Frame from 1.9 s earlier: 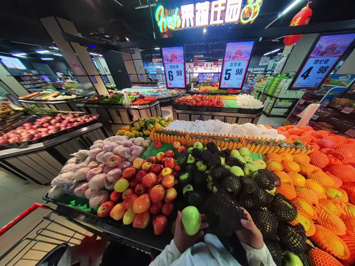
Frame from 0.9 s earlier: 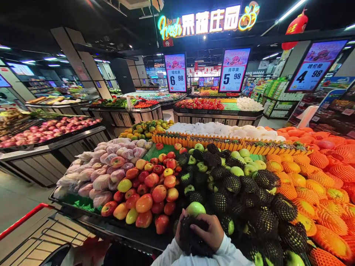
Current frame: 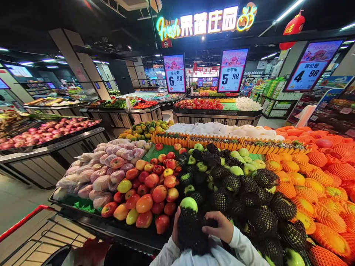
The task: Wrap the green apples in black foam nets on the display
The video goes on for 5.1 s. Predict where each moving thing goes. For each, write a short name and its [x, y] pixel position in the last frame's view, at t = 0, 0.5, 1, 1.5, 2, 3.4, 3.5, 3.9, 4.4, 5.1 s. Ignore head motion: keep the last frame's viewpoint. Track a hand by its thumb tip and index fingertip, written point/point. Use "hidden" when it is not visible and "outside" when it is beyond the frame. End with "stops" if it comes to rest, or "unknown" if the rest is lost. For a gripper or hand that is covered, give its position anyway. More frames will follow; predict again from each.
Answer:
green apple: [189, 209] [200, 223] [202, 224] [198, 223] [202, 224] [209, 226] [210, 225] [216, 223] [206, 233] [190, 183]
black foam net: [192, 231] [203, 230] [203, 229] [199, 228] [203, 229] [208, 232] [209, 232] [212, 225] [206, 237] [191, 184]
left hand: [181, 206]/[196, 213] [193, 213]/[203, 216] [197, 216]/[206, 221] [191, 209]/[198, 214] [198, 212]/[201, 213] [209, 249]/[205, 212] [210, 250]/[207, 211] [192, 225]/[202, 212] [207, 262]/[209, 217] [196, 190]/[186, 172]
right hand: [203, 229]/[205, 221] [212, 208]/[211, 211] [208, 203]/[208, 207] [213, 207]/[201, 204] [203, 229]/[204, 212] [212, 221]/[208, 212] [212, 220]/[210, 211] [218, 219]/[217, 210] [205, 229]/[205, 220] [215, 216]/[217, 201]

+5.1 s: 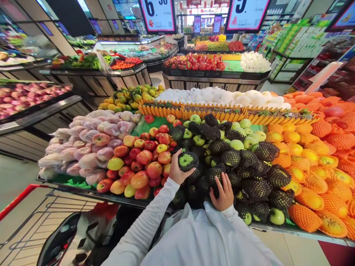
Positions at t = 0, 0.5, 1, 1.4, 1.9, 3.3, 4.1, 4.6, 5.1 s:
green apple: [186, 160] [203, 161] hidden hidden hidden hidden hidden hidden hidden
black foam net: [187, 162] [203, 162] hidden hidden hidden hidden hidden hidden hidden
black foam net: hidden hidden hidden hidden hidden [214, 212] [222, 194] [247, 144] hidden
left hand: [194, 167]/[182, 150] [203, 171]/[204, 155] [207, 151]/[205, 143] [205, 152]/[203, 147] [203, 149]/[203, 145] [206, 214]/[201, 211] [215, 210]/[211, 206] [204, 200]/[202, 198] [194, 205]/[193, 202]

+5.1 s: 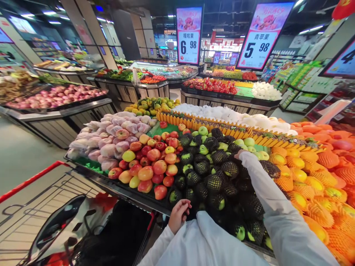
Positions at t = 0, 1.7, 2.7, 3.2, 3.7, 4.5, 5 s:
green apple: hidden [187, 205] [188, 198] [224, 226] [247, 234] [291, 243] [261, 230]
black foam net: hidden [182, 206] [183, 203] [219, 229] [241, 237] [291, 243] [261, 230]
left hand: [190, 202]/[190, 202] [181, 209]/[192, 201] [183, 193]/[188, 201] [210, 217]/[220, 221] [233, 221]/[230, 218] [284, 249]/[269, 235] [242, 219]/[247, 212]

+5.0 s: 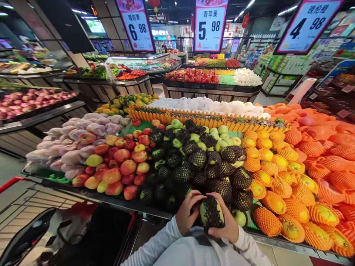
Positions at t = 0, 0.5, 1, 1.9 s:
green apple: [211, 213] [206, 167] [209, 138] [192, 143]
black foam net: [211, 213] [207, 165] [208, 137] [192, 143]
left hand: [200, 206]/[207, 198] [175, 209]/[183, 199] [137, 205]/[147, 198] [150, 194]/[158, 190]
right hand: [209, 234]/[209, 196] [202, 171]/[213, 162] [202, 142]/[215, 133] [168, 190]/[168, 186]

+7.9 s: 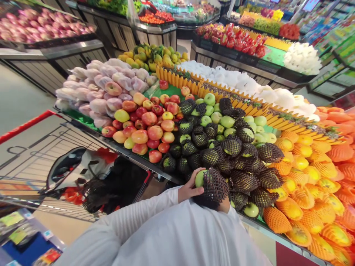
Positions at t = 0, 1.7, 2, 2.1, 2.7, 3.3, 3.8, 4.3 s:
green apple: [203, 181] [241, 223] [232, 208] [227, 199] [199, 182] [186, 170] [200, 172] hidden
black foam net: [213, 188] [240, 220] [230, 207] [225, 199] [198, 182] [185, 170] [196, 171] hidden
left hand: [204, 191]/[207, 168] [230, 227]/[239, 220] unknown
right hand: [207, 191]/[203, 190] [244, 205]/[240, 206] [249, 208]/[241, 194] [239, 225]/[235, 188] [189, 194]/[207, 172] [179, 180]/[194, 162] [194, 179]/[205, 169] unknown

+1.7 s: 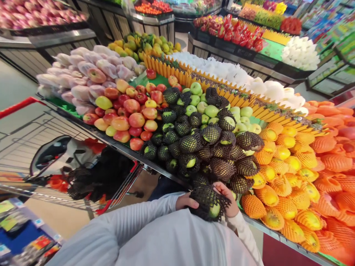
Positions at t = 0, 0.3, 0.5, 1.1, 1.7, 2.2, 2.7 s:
green apple: [210, 205] [201, 190] [196, 181] [172, 166] [159, 154] [175, 157] hidden
black foam net: [209, 202] [200, 190] [194, 181] [171, 166] [159, 154] [172, 156] hidden
right hand: [215, 188]/[212, 190] [217, 189]/[213, 178] [203, 204]/[207, 171] [161, 177]/[183, 157] [152, 163]/[172, 149] [169, 164]/[185, 157] unknown

